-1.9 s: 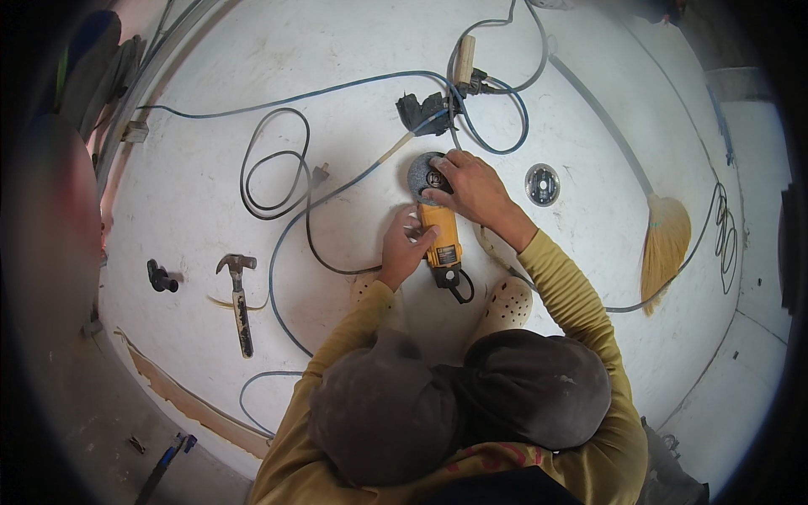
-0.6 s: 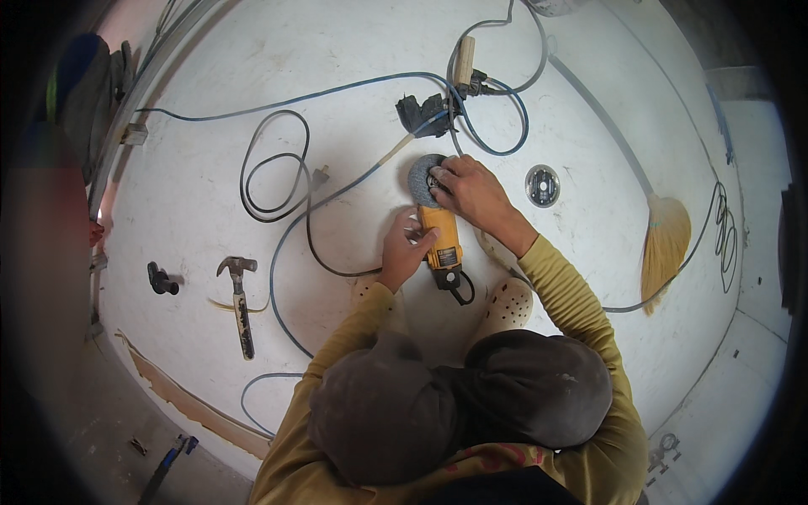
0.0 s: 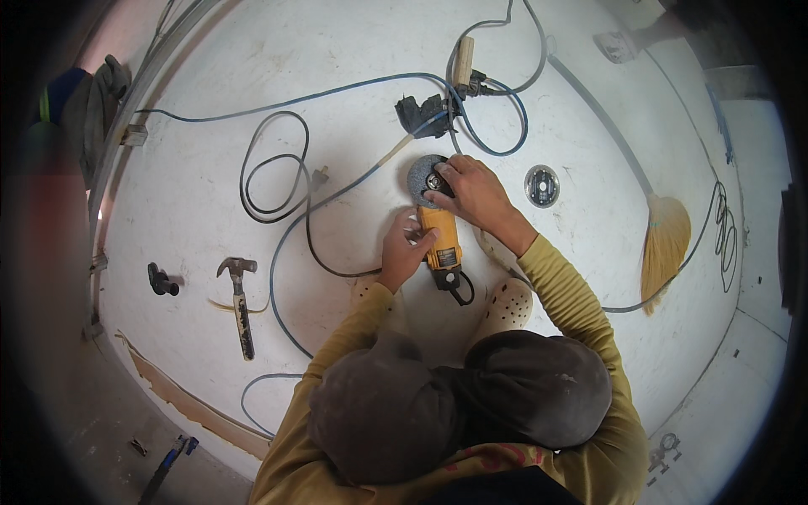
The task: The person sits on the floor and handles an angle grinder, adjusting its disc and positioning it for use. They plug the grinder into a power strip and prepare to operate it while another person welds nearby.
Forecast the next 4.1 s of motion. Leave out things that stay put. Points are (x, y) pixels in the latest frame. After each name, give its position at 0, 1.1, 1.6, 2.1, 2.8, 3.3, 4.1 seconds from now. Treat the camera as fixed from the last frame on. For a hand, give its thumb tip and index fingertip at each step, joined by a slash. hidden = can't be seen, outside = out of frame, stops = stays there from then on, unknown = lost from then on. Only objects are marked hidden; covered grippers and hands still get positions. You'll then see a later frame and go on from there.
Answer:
yellow angle grinder: (438, 226) (438, 226) (438, 227) (437, 227) (438, 223) (440, 224) (430, 245)
left hand: (436, 233)/(416, 211) (436, 233)/(416, 210) (436, 233)/(416, 210) (436, 233)/(416, 211) (423, 224)/(410, 205) (443, 218)/(431, 195) (451, 241)/(429, 209)
right hand: (434, 193)/(442, 173) (439, 193)/(441, 174) (459, 186)/(445, 168) (457, 195)/(443, 174) (432, 242)/(468, 200) (429, 251)/(442, 219) (454, 198)/(459, 181)

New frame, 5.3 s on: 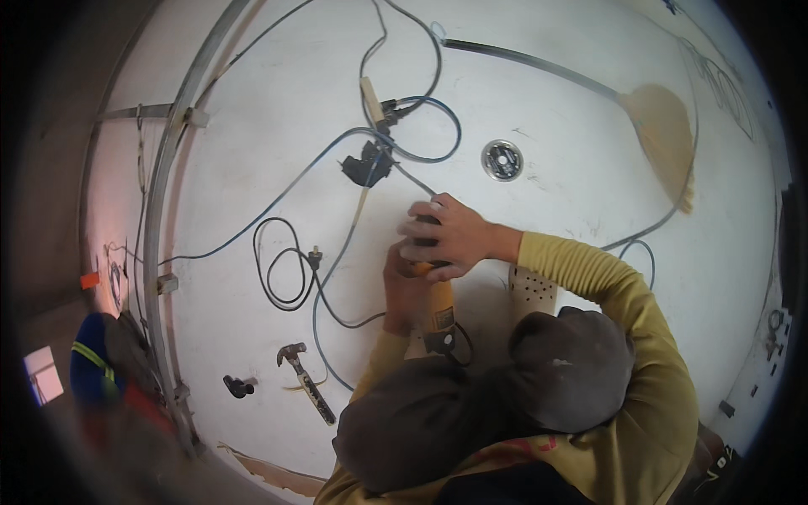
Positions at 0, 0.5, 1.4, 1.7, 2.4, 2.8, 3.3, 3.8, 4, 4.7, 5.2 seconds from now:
yellow angle grinder: (434, 288) (433, 283) (433, 283) (435, 281) (420, 250) (423, 235) (417, 236) (426, 238) stops
black power plug with cord: (314, 259) (314, 259) (314, 259) (314, 259) (314, 259) (314, 259) (306, 259) (321, 250) (357, 244) (374, 234) (374, 234)
left hand: (444, 263)/(420, 237) (437, 257)/(416, 231) (450, 265)/(427, 230) (447, 262)/(426, 230) (418, 243)/(371, 223) (339, 261)/(314, 255) (313, 272)/(301, 272) (331, 257)/(329, 256) (362, 250)/(349, 239) (350, 306)/(333, 294) (356, 416)/(307, 389)
right hand: (423, 270)/(403, 253) (418, 250)/(406, 237) (448, 261)/(428, 238) (442, 258)/(415, 231) (422, 281)/(425, 233) (430, 257)/(433, 217) (428, 260)/(434, 219) (456, 214)/(461, 192) (492, 167)/(512, 139) (498, 173)/(515, 146) (511, 152)/(512, 136)

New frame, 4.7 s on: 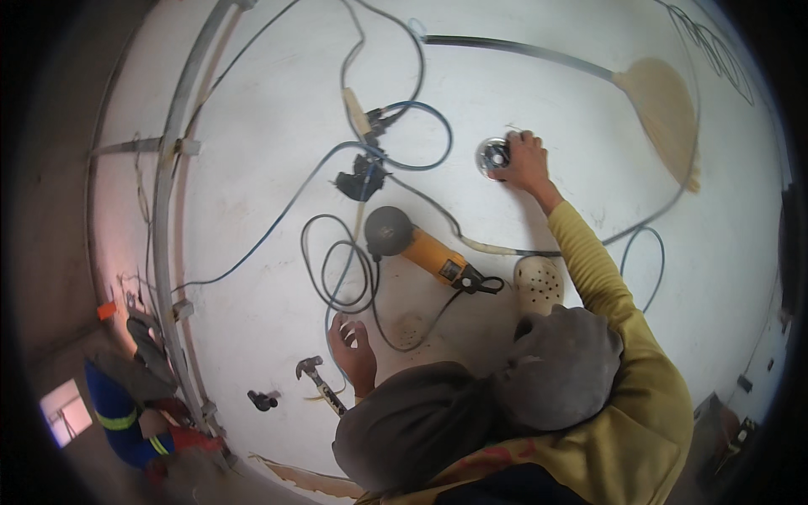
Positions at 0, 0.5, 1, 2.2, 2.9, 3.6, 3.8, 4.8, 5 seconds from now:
yellow angle grinder: (427, 252) (427, 252) (427, 252) (427, 252) (431, 249) (459, 330) (564, 313) (83, 96) (69, 117)
black power plug with cord: (375, 252) (375, 252) (375, 252) (375, 252) (354, 251) (230, 485) outside hidden hidden
silver cutting disc: (494, 157) (503, 149) (511, 154) (499, 162) (499, 162) (499, 162) (499, 162) hidden hidden
left hand: (360, 324)/(342, 313) (366, 441)/(320, 420) (400, 437)/(348, 419) (329, 416)/(309, 393) (364, 282)/(355, 276) outside/(267, 501) outside unknown
right hand: (496, 173)/(511, 142) (507, 150)/(507, 133) (511, 159)/(513, 151) (452, 244)/(449, 216) (439, 271)/(440, 226) (477, 358)/(479, 362) (580, 363)/(588, 354) (80, 116)/(90, 105) (66, 132)/(74, 124)

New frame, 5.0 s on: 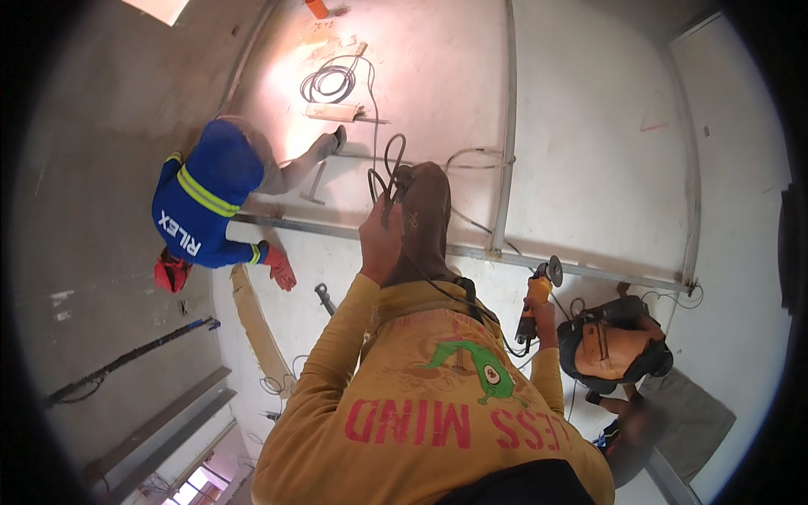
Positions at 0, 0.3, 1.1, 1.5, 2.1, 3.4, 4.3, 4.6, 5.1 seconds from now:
yellow angle grinder: (538, 297) (526, 235) (527, 81) outside outside outside stops
black power plug with cord: (401, 178) (399, 120) (361, 61) (350, 36) (359, 47) (357, 57) stops
left hand: (397, 209)/(393, 197) (392, 133)/(392, 132) (359, 64)/(360, 69) (351, 44)/(358, 46) (364, 40)/(372, 42) (359, 57)/(360, 61) stops
right hand: (527, 300)/(527, 304) (514, 248)/(518, 253) (518, 90)/(522, 93) outside outside outside stops

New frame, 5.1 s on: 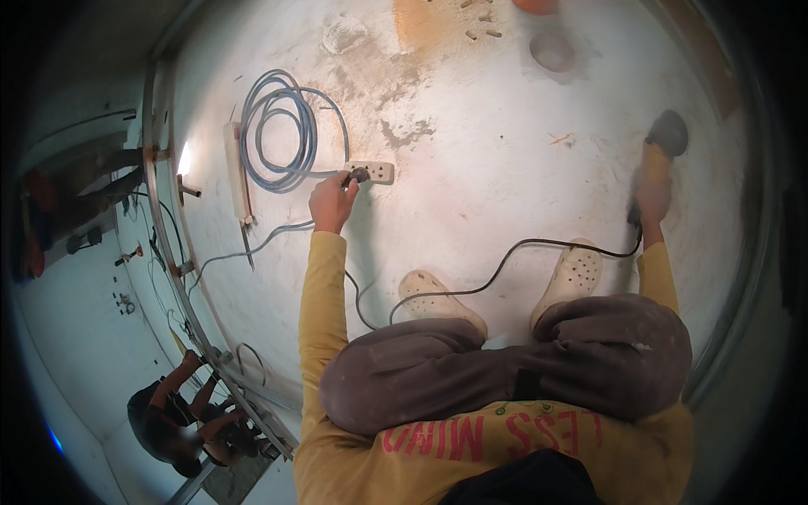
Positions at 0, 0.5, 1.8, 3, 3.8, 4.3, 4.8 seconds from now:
yellow angle grinder: (655, 164) (654, 166) (649, 160) (609, 138) (479, 119) (482, 127) (483, 130)
left hand: (355, 182)/(347, 177) (362, 179)/(356, 179) (360, 174)/(345, 169) (519, 175)/(507, 161) (500, 111)/(493, 108) (499, 115)/(494, 114) (499, 118)/(496, 118)
right hand: (639, 170)/(660, 176) (637, 171)/(658, 178) (632, 171)/(653, 177) (599, 162)/(606, 154) (549, 170)/(548, 170) (553, 174)/(545, 176) (558, 183)/(548, 181)

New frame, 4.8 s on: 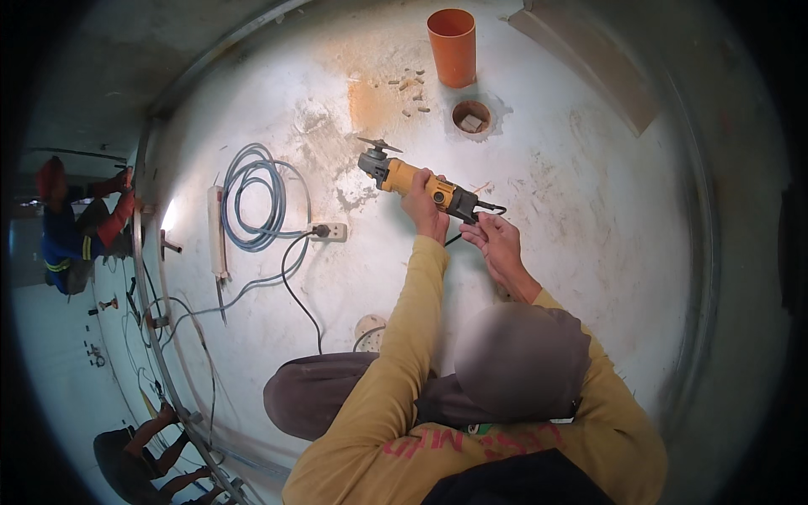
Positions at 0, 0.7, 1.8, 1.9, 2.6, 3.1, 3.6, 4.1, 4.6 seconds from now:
yellow angle grinder: (414, 182) (412, 184) (551, 177) stops
left hand: (425, 171)/(424, 172) (420, 174)/(421, 174) (319, 234)/(309, 223) (310, 246)/(305, 246) (296, 240)/(299, 234) (310, 236)/(314, 232) (326, 236)/(319, 228) (327, 234)/(324, 233) (323, 237)/(319, 235)
right hand: (479, 216)/(473, 217) (474, 219)/(466, 221) (542, 208)/(558, 198) (544, 209)/(561, 201) (544, 207)/(569, 194) (541, 206)/(567, 194) (541, 196)/(565, 195) stops

